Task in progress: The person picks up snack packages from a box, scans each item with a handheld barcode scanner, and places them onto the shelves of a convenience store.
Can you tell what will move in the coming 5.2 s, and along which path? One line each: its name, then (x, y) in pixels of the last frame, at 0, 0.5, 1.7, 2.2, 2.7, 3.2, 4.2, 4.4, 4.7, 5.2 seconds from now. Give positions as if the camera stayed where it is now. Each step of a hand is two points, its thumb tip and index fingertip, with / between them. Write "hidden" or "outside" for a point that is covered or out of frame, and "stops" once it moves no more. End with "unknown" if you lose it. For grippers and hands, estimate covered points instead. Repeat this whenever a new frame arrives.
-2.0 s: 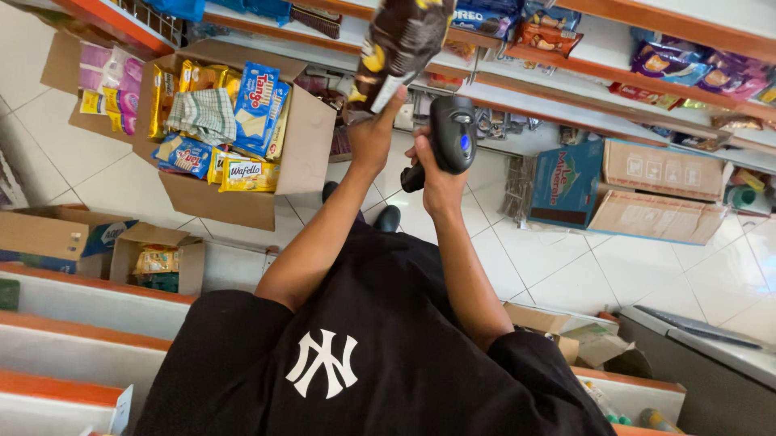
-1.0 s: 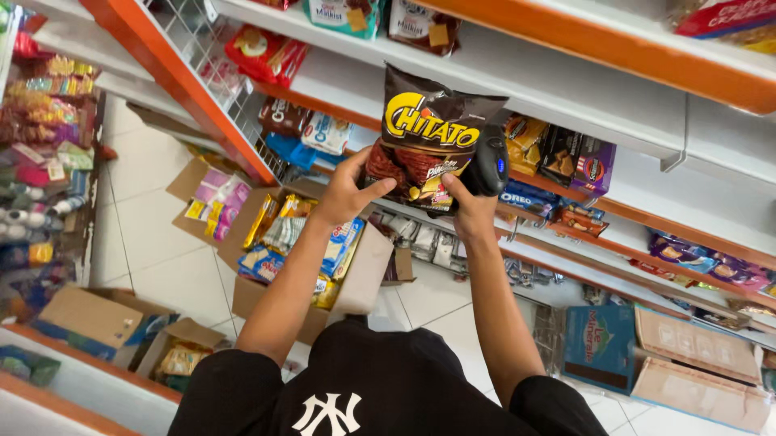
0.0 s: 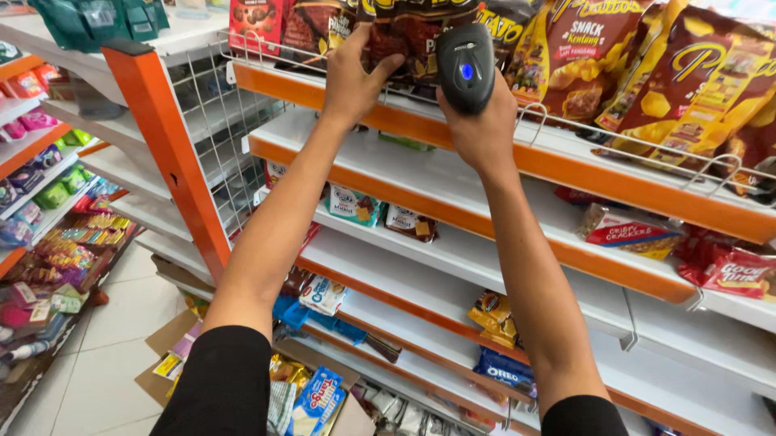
black handheld barcode scanner: (466, 67) (448, 61) (461, 106) (520, 339) (561, 375) (559, 392) (378, 408) (382, 414) (397, 400) (404, 396)
checkered cloth: (280, 406) (280, 406) (280, 406) (280, 406) (280, 406) (280, 406) (280, 406) (321, 382) (358, 385) (369, 399)
golden yellow Selamat wafer pack: (492, 315) (492, 315) (492, 315) (492, 315) (524, 330) (536, 345) (563, 328) stops
left hand: (403, 56)/(389, 30) (406, 43)/(392, 25) (411, 90)/(394, 78) (483, 339)/(482, 336) (530, 340)/(526, 319) (533, 352)/(531, 327) (337, 418)/(331, 399) (340, 414)/(331, 393) (359, 406)/(358, 402) (370, 401)/(362, 388)
right hand: (439, 88)/(458, 71) (431, 85)/(446, 74) (450, 122)/(461, 98) (496, 332)/(505, 332) (545, 369)/(574, 364) (536, 380)/(563, 377) (369, 421)/(375, 409) (372, 426)/(381, 414) (381, 411)/(389, 411) (391, 409)/(394, 406)

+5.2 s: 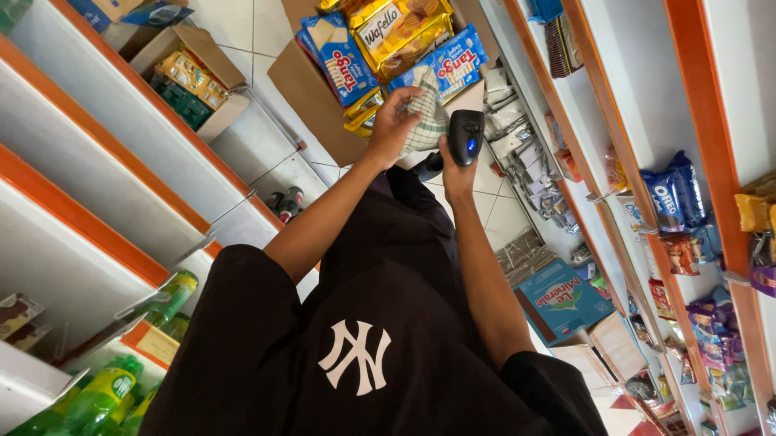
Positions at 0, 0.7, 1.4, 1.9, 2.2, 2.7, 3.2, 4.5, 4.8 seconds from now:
black handheld barcode scanner: (466, 136) (469, 136) (463, 122) (495, 138) (512, 171) (527, 240) (545, 292) (540, 300) (542, 300)
checkered cloth: (423, 115) (407, 84) stops
yellow Wafello wafer pack: (364, 110) (375, 124) (388, 117) (420, 100) (446, 122) (490, 191) (561, 270) (598, 299) (605, 306)
left hand: (422, 118)/(422, 97) (371, 138)/(365, 119) (373, 98)/(370, 91) (366, 59)/(375, 68) (403, 81)/(405, 76) (458, 156)/(438, 124) (517, 239)/(529, 236) (536, 257)/(546, 240) (538, 263)/(550, 250)
right hand: (441, 140)/(448, 136) (444, 142)/(454, 141) (439, 126)/(444, 131) (463, 137)/(478, 126) (478, 160)/(498, 153) (488, 221)/(507, 221) (521, 276)/(528, 273) (518, 302)/(536, 298) (519, 299)/(531, 297)

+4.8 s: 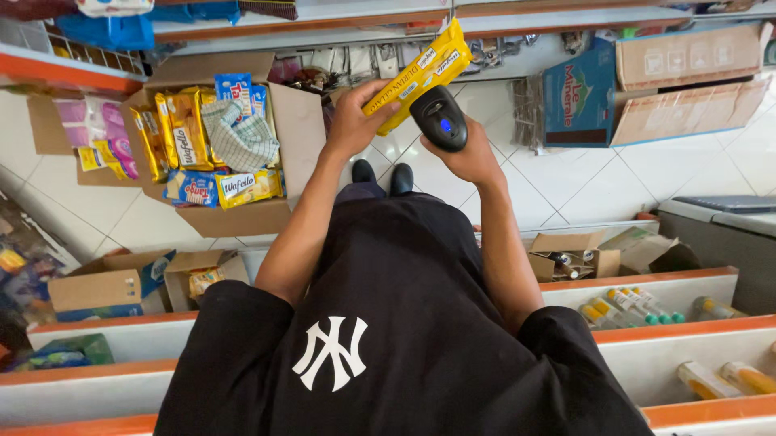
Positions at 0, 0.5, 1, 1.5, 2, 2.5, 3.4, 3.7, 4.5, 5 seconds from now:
black handheld barcode scanner: (439, 119) (565, 101) (730, 50) (767, 42) outside outside outside outside (343, 145) (291, 170)
yellow Wafello wafer pack: (418, 75) (509, 81) (661, 26) outside outside outside outside stops
yellow Wafello wafer pack: (249, 187) (249, 187) (249, 187) (249, 187) (249, 187) (249, 187) (249, 187) (249, 187) (249, 187) (253, 207)
left hand: (398, 106)/(396, 87) (469, 116)/(481, 90) (614, 46)/(652, 39) outside outside outside outside outside (308, 198)/(309, 202) (255, 210)/(238, 214)
right hand: (423, 142)/(434, 127) (544, 91)/(543, 84) (698, 56)/(699, 43) (726, 48)/(750, 17) outside outside outside outside (337, 165)/(333, 157) (288, 189)/(290, 180)

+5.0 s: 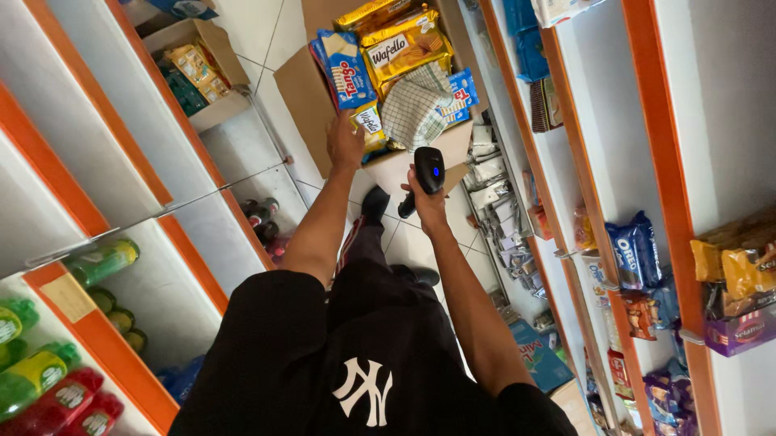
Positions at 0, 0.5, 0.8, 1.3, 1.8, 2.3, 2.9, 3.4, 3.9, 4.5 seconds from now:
black handheld barcode scanner: (429, 170) (416, 159) (419, 153) (476, 155) (589, 279) (614, 396) (578, 416) (589, 412) outside outside
yellow Wafello wafer pack: (369, 127) (364, 128) (377, 123) (439, 119) (551, 228) (596, 337) (616, 383) (618, 385) outside outside
left hand: (361, 127)/(353, 109) (351, 120)/(347, 115) (370, 138)/(366, 138) (430, 171)/(428, 165) (527, 225)/(528, 196) (565, 316)/(560, 297) (584, 363)/(587, 344) (588, 361)/(597, 343) outside outside
right hand: (411, 174)/(414, 167) (398, 161)/(401, 156) (401, 154)/(404, 150) (450, 157)/(459, 145) (545, 269)/(568, 260) (594, 374)/(599, 376) (558, 410)/(561, 401) (573, 396)/(573, 387) outside outside

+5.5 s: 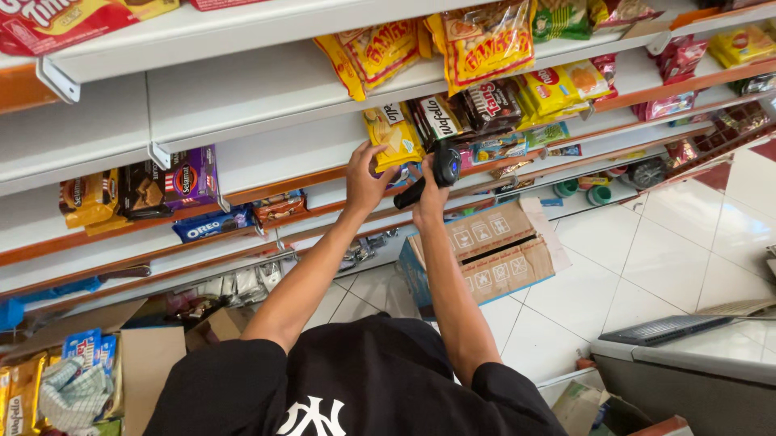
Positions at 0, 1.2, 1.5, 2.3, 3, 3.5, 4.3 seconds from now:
black handheld barcode scanner: (444, 165) (408, 211) (337, 236) (132, 364) (112, 376) (91, 364) (113, 318)
yellow Wafello wafer pack: (393, 134) (425, 135) stops
blue Tango wafer pack: (44, 433) (44, 433) (44, 433) (44, 433) (44, 433) (37, 422) (52, 365)
left hand: (397, 169)/(385, 147) (354, 208)/(355, 201) (287, 262)/(290, 258) (123, 388)/(105, 396) (95, 412)/(94, 414) (59, 414)/(48, 421) (44, 375)/(18, 384)
right hand: (427, 163)/(432, 156) (388, 215)/(393, 207) (322, 243)/(323, 235) (122, 384)/(136, 373) (106, 397)/(120, 386) (83, 387)/(93, 376) (109, 337)/(115, 337)

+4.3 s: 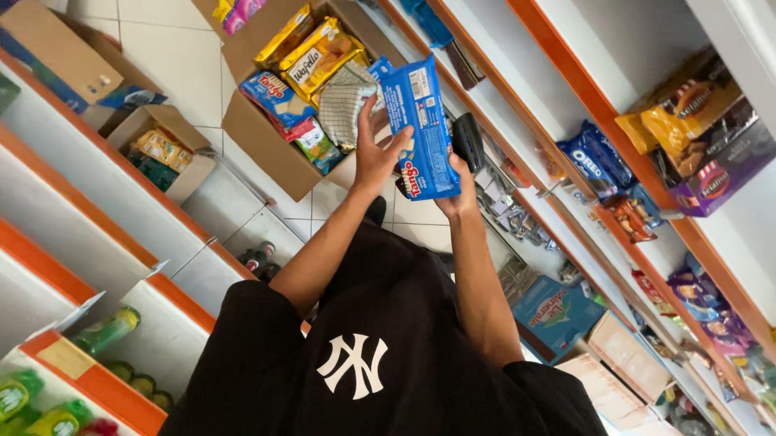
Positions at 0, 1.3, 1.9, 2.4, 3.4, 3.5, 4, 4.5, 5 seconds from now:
black handheld barcode scanner: (468, 142) (523, 195) (515, 213) (560, 261) (718, 397) (728, 389) (746, 375) stops
blue Tango wafer pack: (418, 128) (474, 184) (535, 180) (577, 230) (751, 377) (760, 370) outside stops
left hand: (408, 130)/(375, 97) (470, 164)/(471, 142) (500, 162)/(503, 151) (544, 210)/(551, 197) (693, 396)/(728, 407) (702, 386)/(735, 392) (723, 348)/(748, 350) (733, 340)/(757, 340) (739, 341)/(766, 343)
right hand: (454, 155)/(432, 142) (498, 193)/(519, 192) (484, 215)/(486, 217) (529, 257)/(532, 254) (703, 388)/(716, 379) (714, 380)/(726, 371) (737, 363)/(740, 357) (748, 359)/(742, 360) (746, 359)/(739, 358)

